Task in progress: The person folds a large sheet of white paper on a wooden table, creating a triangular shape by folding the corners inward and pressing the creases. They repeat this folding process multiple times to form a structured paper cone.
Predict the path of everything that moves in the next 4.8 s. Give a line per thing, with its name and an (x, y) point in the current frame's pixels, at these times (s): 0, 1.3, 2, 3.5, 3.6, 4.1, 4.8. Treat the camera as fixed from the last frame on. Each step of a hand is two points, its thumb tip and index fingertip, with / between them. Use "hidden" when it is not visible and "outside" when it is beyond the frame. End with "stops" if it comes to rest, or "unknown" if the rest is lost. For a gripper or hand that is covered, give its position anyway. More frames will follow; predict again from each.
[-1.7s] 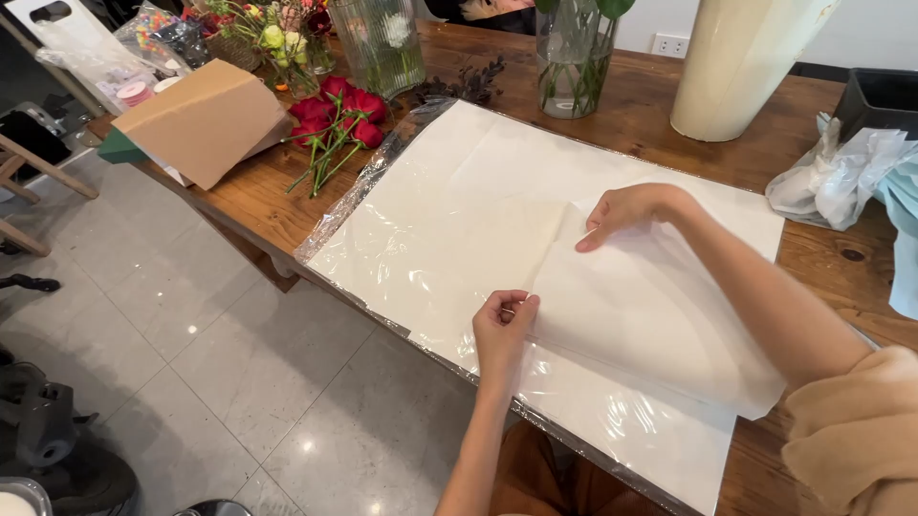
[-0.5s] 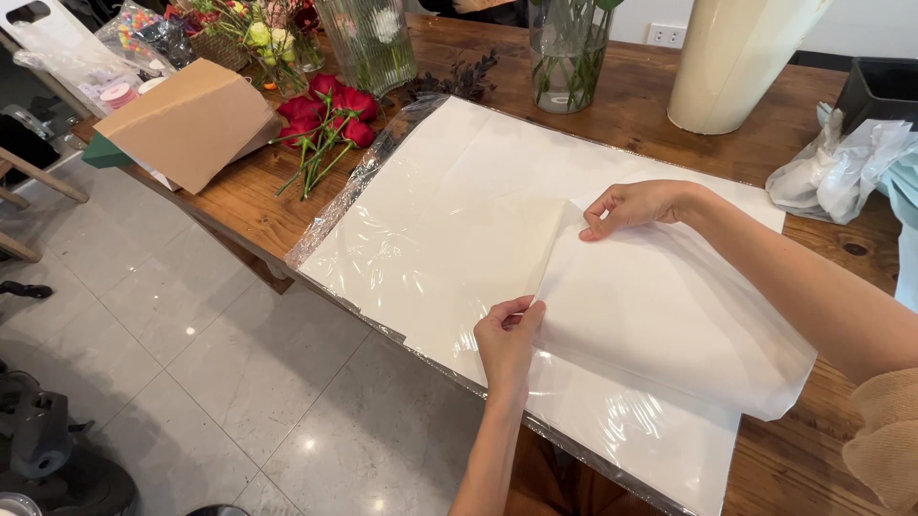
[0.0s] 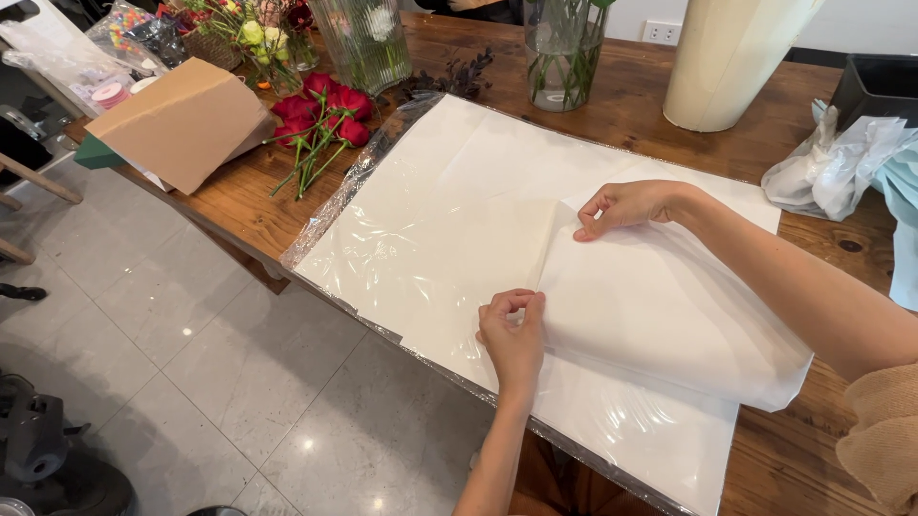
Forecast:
folded white wrapping paper: (660, 304) (653, 297) (654, 299) (664, 295) (650, 292) stops
left hand: (544, 299)/(544, 302) (547, 253)/(543, 279) (537, 253)/(535, 275) (610, 219)/(615, 217) (580, 229)/(563, 205) (577, 264)/(545, 240) (553, 247)/(556, 240)
right hand: (583, 235)/(602, 233) (574, 247)/(590, 245) (738, 365)/(788, 339) (754, 330)/(767, 291) (752, 328)/(754, 294) (741, 296)/(762, 276) (755, 281)/(745, 258)

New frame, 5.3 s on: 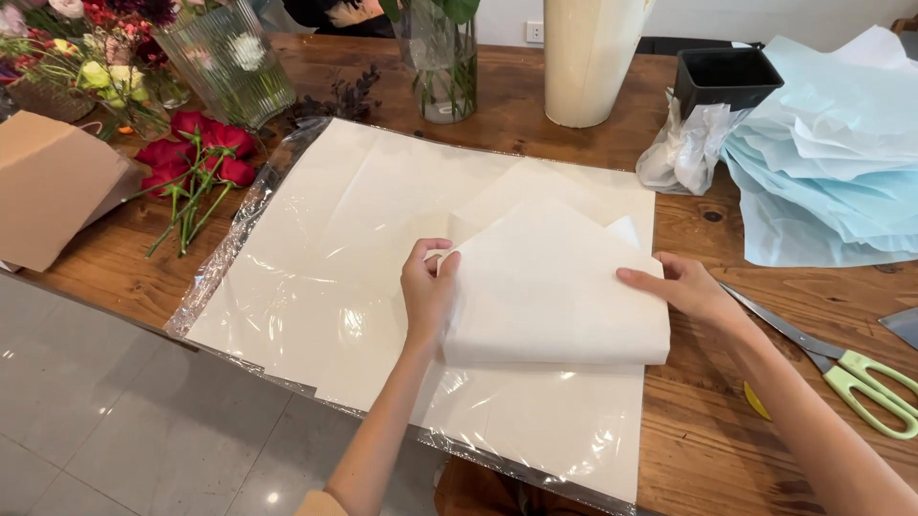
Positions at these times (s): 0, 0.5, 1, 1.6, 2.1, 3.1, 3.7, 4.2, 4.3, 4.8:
folded white wrapping paper: (554, 287) (552, 280) (566, 255) (579, 271) (569, 262) (566, 264) (553, 324) (559, 333) (560, 334) (558, 310)
left hand: (454, 261)/(452, 251) (505, 255)/(456, 252) (501, 315)/(449, 283) (492, 333)/(466, 321) (483, 314)/(458, 317) (514, 333)/(475, 305) (485, 319)/(425, 307) (655, 425)/(648, 338) (648, 420)/(649, 338) (504, 419)/(424, 325)
right hand: (617, 275)/(635, 282) (618, 268)/(637, 282) (643, 323)/(694, 267) (611, 330)/(666, 309) (605, 401)/(645, 326) (627, 334)/(649, 348) (642, 320)/(668, 363) (669, 406)/(674, 349) (656, 431)/(674, 364) (645, 412)/(659, 368)

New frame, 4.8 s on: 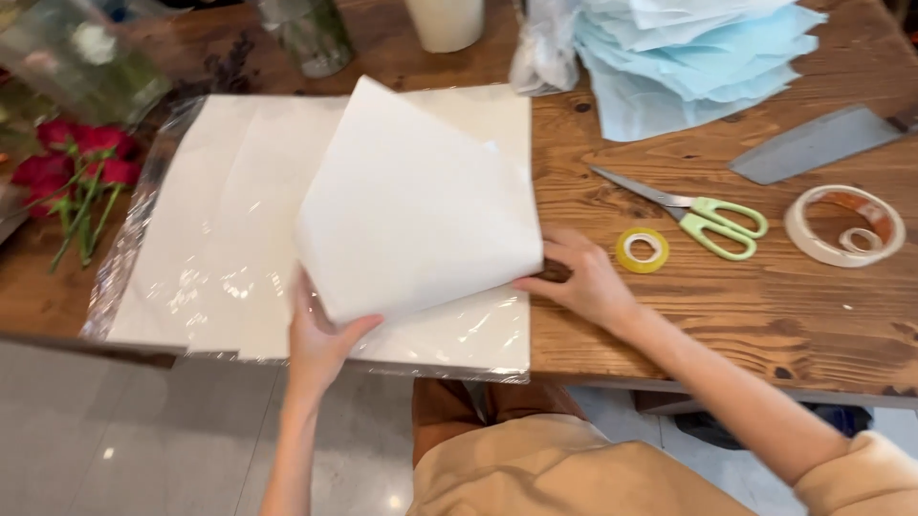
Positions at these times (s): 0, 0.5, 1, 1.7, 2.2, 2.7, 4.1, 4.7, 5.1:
left hand: (390, 322)/(305, 260) (387, 320)/(340, 276) (384, 312)/(339, 273) (388, 309)/(336, 273) (370, 273)/(346, 265) (362, 264)/(343, 255) (394, 238)/(380, 218) (383, 239)/(396, 214) (418, 240)/(421, 210)
right hand: (513, 284)/(520, 245) (513, 283)/(513, 266) (525, 275)/(520, 264) (509, 253)/(508, 215) (507, 249)/(511, 235) (503, 239)/(515, 206) (418, 265)/(429, 220) (449, 247)/(452, 213) (429, 241)/(434, 208)

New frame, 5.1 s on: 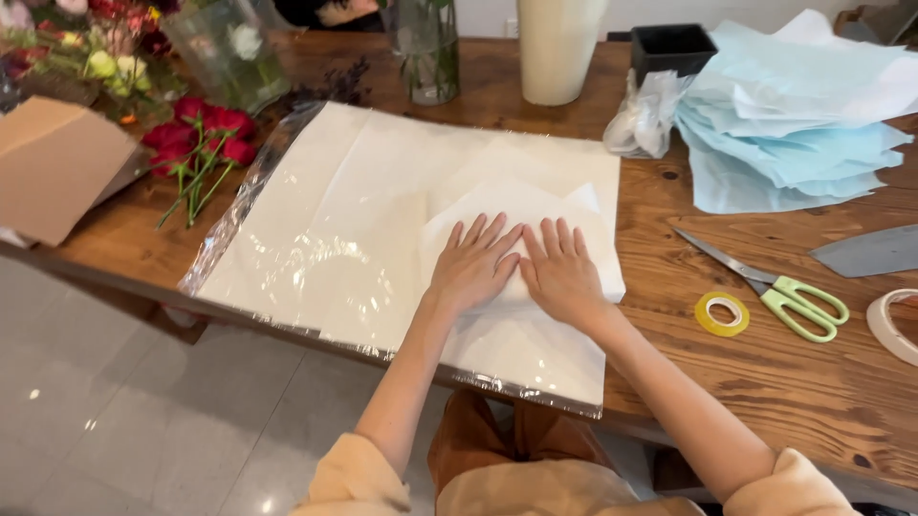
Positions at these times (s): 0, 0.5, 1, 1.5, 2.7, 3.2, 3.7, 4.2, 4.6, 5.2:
folded white wrapping paper: (522, 244) (518, 242) (522, 236) (526, 238) (549, 242) (545, 245) (536, 251) (520, 254) (508, 256) (519, 251)
left hand: (517, 257)/(520, 232) (521, 257)/(525, 232) (523, 256)/(535, 235) (523, 256)/(534, 235) (530, 263)/(542, 245) (530, 264)/(543, 245) (525, 263)/(542, 244) (469, 258)/(470, 251) (442, 311)/(421, 304) (438, 277)/(433, 268)
right hand: (521, 260)/(527, 233) (540, 244)/(539, 215) (579, 253)/(545, 241) (588, 241)/(561, 223) (624, 283)/(617, 286) (629, 316)/(623, 307) (634, 322)/(633, 316) (483, 253)/(467, 232) (485, 264)/(467, 245) (490, 271)/(471, 249)

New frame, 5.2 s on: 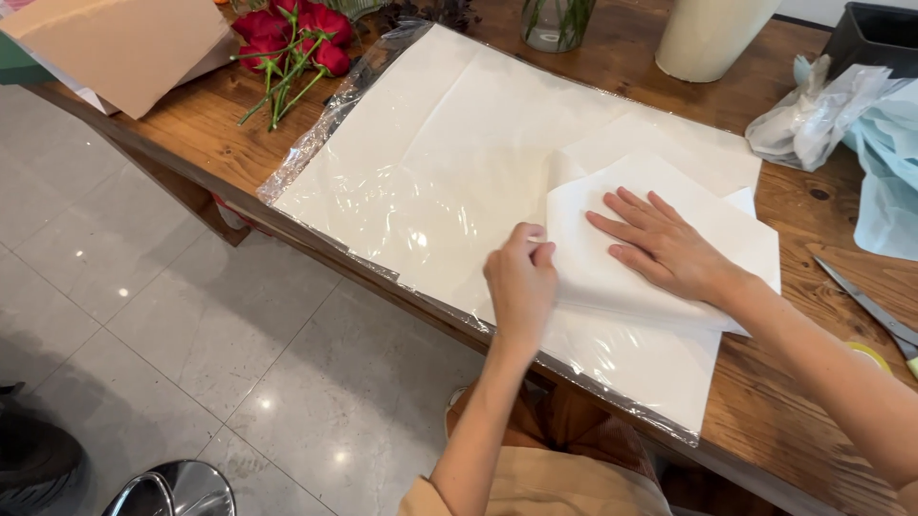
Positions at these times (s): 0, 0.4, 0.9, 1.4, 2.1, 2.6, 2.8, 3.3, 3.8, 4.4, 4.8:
left hand: (548, 247)/(544, 235) (554, 265)/(551, 259) (547, 247)/(546, 244) (560, 238)/(548, 239) (554, 235)/(546, 232) (568, 223)/(551, 220) (563, 223)/(548, 220) (559, 219)/(547, 215) (568, 217)/(555, 214) (556, 211)/(556, 216) (552, 201)/(552, 211)
right hand: (611, 254)/(590, 224) (617, 255)/(595, 224) (617, 256)/(596, 227) (617, 254)/(602, 215) (617, 256)/(601, 219) (620, 257)/(601, 220) (620, 256)/(600, 220) (600, 246)/(571, 220) (597, 246)/(572, 220) (597, 247)/(572, 222) (593, 258)/(569, 229)

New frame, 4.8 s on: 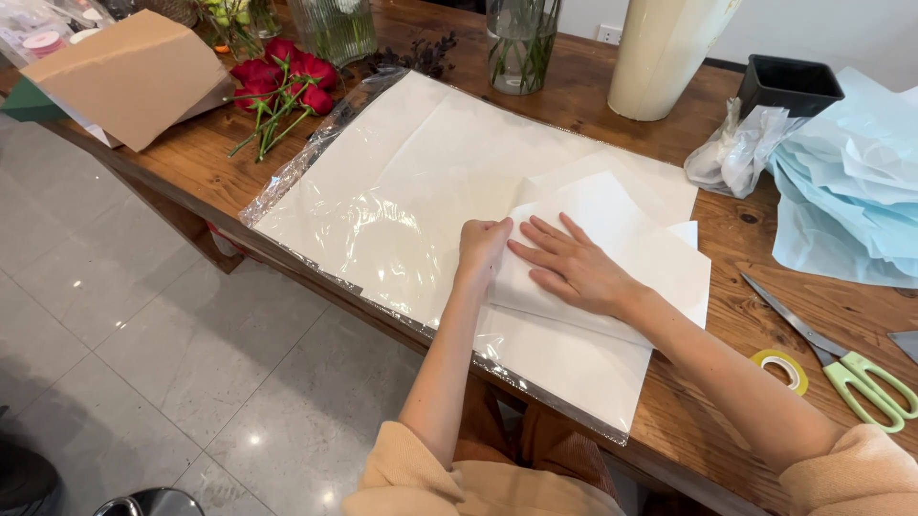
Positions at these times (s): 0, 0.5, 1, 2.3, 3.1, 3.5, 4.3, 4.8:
left hand: (506, 227)/(508, 237) (510, 221)/(514, 235) (516, 228)/(520, 224) (494, 287)/(495, 293) (519, 245)/(510, 222) (538, 256)/(545, 232) (521, 229)/(532, 213) (526, 234)/(520, 212)
right hand: (527, 276)/(509, 251) (522, 297)/(504, 245) (518, 307)/(498, 254) (524, 312)/(509, 251) (536, 281)/(524, 245) (609, 293)/(607, 258) (670, 275)/(668, 249) (691, 280)/(717, 252)

